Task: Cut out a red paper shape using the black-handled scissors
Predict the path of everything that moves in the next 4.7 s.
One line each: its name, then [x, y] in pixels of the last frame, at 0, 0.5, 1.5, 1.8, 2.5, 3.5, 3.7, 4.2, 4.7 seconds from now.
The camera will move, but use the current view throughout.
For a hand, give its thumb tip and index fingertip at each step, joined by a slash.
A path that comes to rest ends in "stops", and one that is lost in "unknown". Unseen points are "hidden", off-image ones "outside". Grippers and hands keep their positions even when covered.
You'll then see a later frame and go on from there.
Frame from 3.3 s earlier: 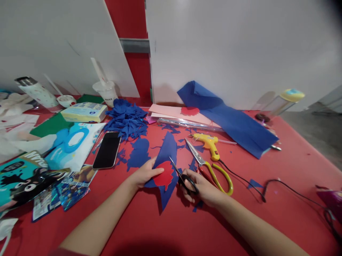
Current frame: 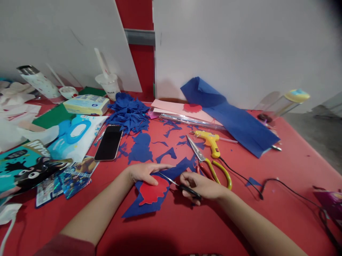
black-handled scissors: [182, 187] [180, 187] [178, 186] [177, 187] [183, 174] [193, 171] [196, 173] [191, 177] [197, 173]
red paper shape: [153, 190] [153, 191] [153, 193] [153, 193] [157, 185] [173, 174] [174, 180] [177, 191] [176, 175]
small blue paper piece: [161, 179] [161, 180] [161, 181] [162, 181] [154, 201] [174, 188] [173, 195] [177, 207] [175, 188]
left hand: [158, 187]/[174, 170] [158, 188]/[173, 168] [157, 191]/[175, 177] [158, 191]/[175, 176] [161, 180]/[170, 163] [171, 168]/[171, 158] [172, 174]/[177, 160] [178, 184]/[183, 172] [173, 170]/[171, 165]
right hand: [180, 194]/[187, 186] [179, 195]/[184, 186] [180, 194]/[183, 188] [179, 193]/[182, 189] [193, 180]/[185, 179] [182, 177]/[195, 174] [186, 175]/[198, 173] [181, 183]/[193, 177] [187, 175]/[199, 172]

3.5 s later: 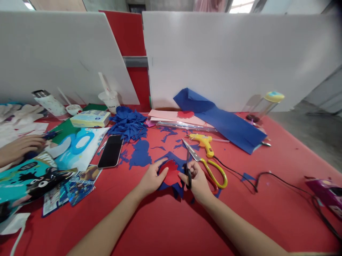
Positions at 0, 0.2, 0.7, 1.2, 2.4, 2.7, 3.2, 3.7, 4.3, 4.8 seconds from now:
red paper shape: [170, 174] [171, 178] [175, 188] [173, 174] [170, 180] [169, 179] [162, 167] [161, 151] [163, 154] [165, 156]
small blue paper piece: [172, 186] [172, 191] [176, 203] [173, 186] [168, 191] [168, 190] [159, 178] [159, 161] [162, 164] [164, 167]
left hand: [168, 168]/[169, 160] [169, 173]/[173, 160] [176, 182]/[180, 172] [170, 169]/[169, 166] [175, 175]/[176, 172] [174, 174]/[175, 171] [164, 163]/[164, 165] [163, 148]/[162, 149] [166, 149]/[165, 151] [167, 151]/[165, 154]
right hand: [178, 174]/[190, 171] [181, 172]/[192, 170] [178, 180]/[189, 174] [183, 173]/[193, 169] [178, 178]/[189, 174] [178, 177]/[188, 173] [178, 171]/[187, 171] [185, 179]/[184, 171] [193, 180]/[183, 176] [191, 179]/[184, 175]

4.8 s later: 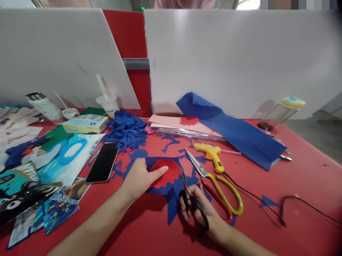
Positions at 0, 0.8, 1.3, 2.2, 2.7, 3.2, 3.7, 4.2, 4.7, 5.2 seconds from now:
small blue paper piece: [163, 188] [166, 189] [167, 189] [170, 190] [169, 189] [164, 188] [163, 188] [161, 195] stops
left hand: [167, 167]/[165, 170] [170, 168]/[167, 170] [170, 169]/[168, 171] [173, 170]/[171, 172] [173, 169]/[166, 176] [171, 168]/[170, 167] [168, 168]/[168, 165] [169, 175]/[168, 173] stops
right hand: [201, 215]/[190, 202] [199, 210]/[192, 200] [201, 211]/[192, 200] [202, 209]/[193, 199] [200, 209]/[193, 198] [196, 212]/[193, 200] [196, 218]/[192, 202] [204, 226]/[190, 208] [203, 226]/[192, 209] [202, 223]/[192, 207]

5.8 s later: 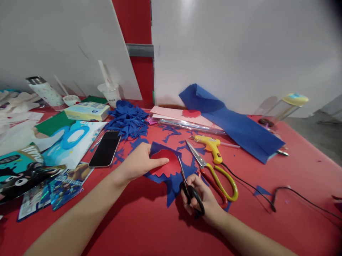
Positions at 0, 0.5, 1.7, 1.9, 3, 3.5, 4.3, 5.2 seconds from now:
left hand: [170, 161]/[165, 161] [169, 164]/[163, 162] [171, 163]/[165, 162] [171, 163]/[166, 160] [174, 164]/[171, 162] [175, 165]/[173, 162] stops
right hand: [194, 203]/[190, 189] [200, 204]/[188, 190] [200, 200]/[189, 190] [200, 200]/[190, 190] [199, 199]/[189, 190] stops

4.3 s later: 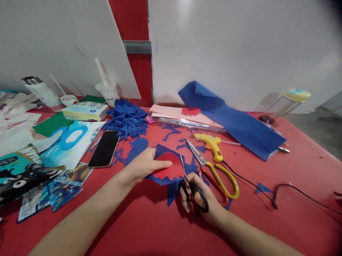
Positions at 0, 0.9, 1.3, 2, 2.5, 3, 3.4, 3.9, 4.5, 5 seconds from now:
black-handled scissors: [187, 181] [187, 182] [187, 183] [186, 184] [186, 184] [202, 176] [194, 182] [199, 174] [211, 167] [204, 172]
red paper shape: [169, 166] [169, 166] [168, 167] [167, 169] [165, 168] [170, 176] [174, 191] [178, 183] [190, 169] [183, 174]
small blue paper piece: [164, 181] [164, 181] [163, 181] [162, 183] [160, 181] [166, 189] [170, 204] [176, 195] [190, 157] [181, 162]
left hand: [175, 164]/[172, 161] [175, 165]/[174, 162] [174, 167]/[174, 164] [174, 169]/[170, 166] [172, 166]/[171, 162] [175, 173]/[175, 172] [178, 187]/[172, 189] [177, 180]/[168, 182] [188, 173]/[190, 171] [187, 169]/[186, 167]
right hand: [200, 197]/[189, 188] [198, 196]/[190, 189] [198, 199]/[189, 189] [198, 201]/[190, 190] [196, 201]/[189, 189] [190, 183]/[201, 176] [181, 193]/[195, 181] [186, 182]/[202, 176] [199, 169]/[213, 168] [191, 176]/[207, 172]

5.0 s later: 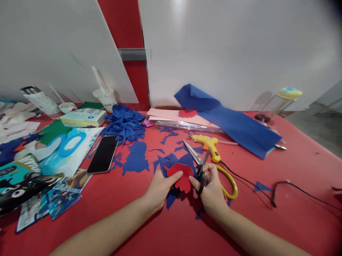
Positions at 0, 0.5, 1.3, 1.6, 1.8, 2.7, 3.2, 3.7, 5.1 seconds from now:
black-handled scissors: [201, 174] [201, 174] [188, 180] [182, 188] [182, 187] [187, 183] stops
red paper shape: [181, 176] [181, 176] [164, 160] [158, 152] [161, 154] [171, 165] [172, 166] stops
small blue paper piece: [178, 164] [178, 165] [166, 148] [161, 141] [163, 142] [171, 151] [173, 152] stops
left hand: [184, 171]/[183, 169] [183, 171]/[179, 172] [167, 156]/[161, 156] [160, 149]/[155, 151] [162, 150]/[157, 155] [172, 160]/[170, 164] [172, 161]/[171, 166] [173, 161]/[171, 168] [175, 163]/[175, 167]
right hand: [188, 178]/[204, 174] [190, 179]/[204, 174] [191, 189]/[192, 183] [190, 198]/[185, 193] [192, 199]/[185, 195] [194, 195]/[188, 190] [193, 194]/[188, 190] [192, 194]/[187, 190] [195, 193]/[186, 189]

